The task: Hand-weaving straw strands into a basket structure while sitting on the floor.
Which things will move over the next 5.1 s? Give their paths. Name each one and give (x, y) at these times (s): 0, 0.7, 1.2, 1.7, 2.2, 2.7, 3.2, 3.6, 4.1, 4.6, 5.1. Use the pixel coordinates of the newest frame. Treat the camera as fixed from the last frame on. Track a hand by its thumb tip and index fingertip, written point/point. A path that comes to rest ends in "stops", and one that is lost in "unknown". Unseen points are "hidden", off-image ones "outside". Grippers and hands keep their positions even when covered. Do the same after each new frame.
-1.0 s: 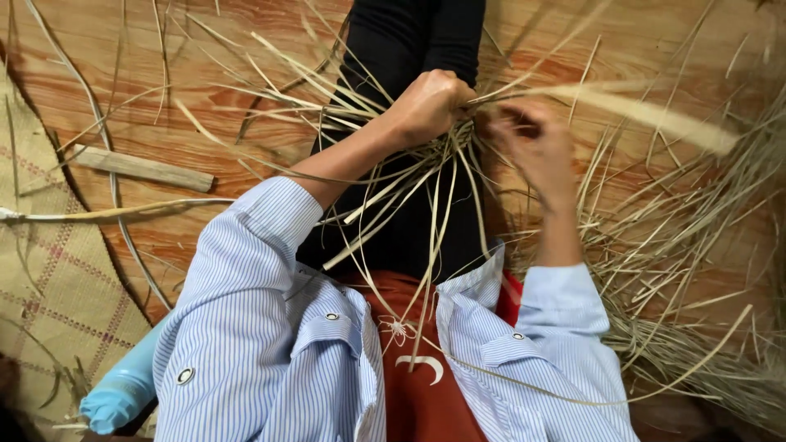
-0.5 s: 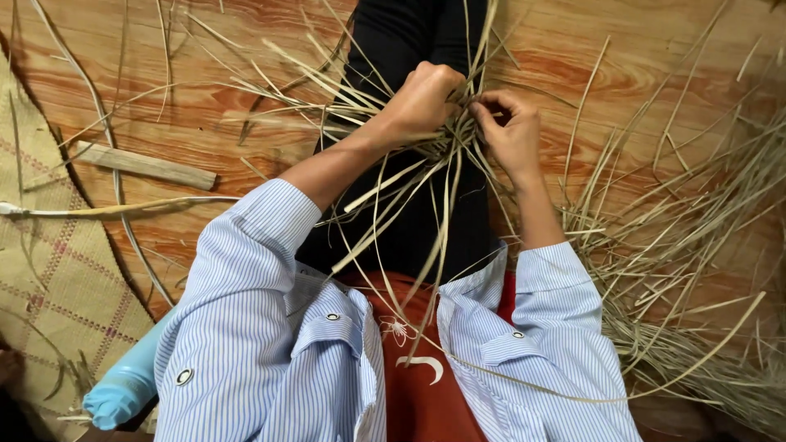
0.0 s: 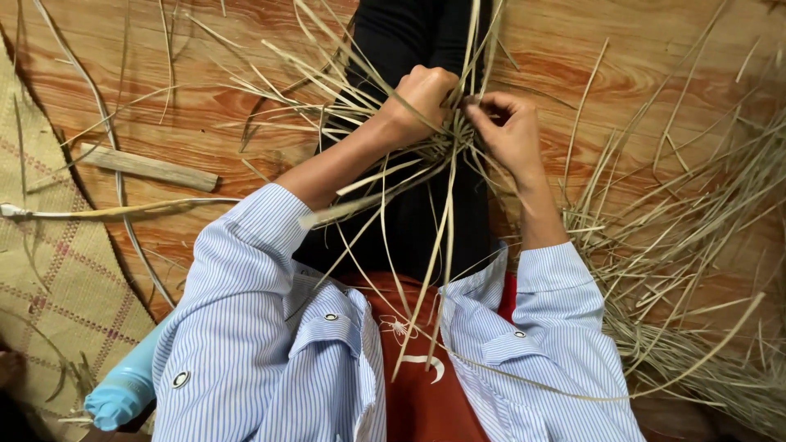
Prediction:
left hand: (441, 113)/(443, 106) (451, 107)/(451, 111) (451, 109)/(457, 105) (443, 110)/(468, 100) (446, 103)/(456, 105) (452, 107)/(449, 107) (447, 110)/(454, 105) (451, 109)/(453, 102) (462, 105)/(463, 100) (458, 102)/(474, 43) (464, 97)/(466, 47)
right hand: (467, 113)/(467, 104) (469, 116)/(470, 101) (468, 116)/(467, 105) (470, 113)/(473, 108) (476, 114)/(471, 101) (472, 111)/(468, 100) (475, 112)/(471, 105) (468, 110)/(473, 97) (473, 106)/(485, 89) (478, 103)/(482, 97) (481, 110)/(485, 103)

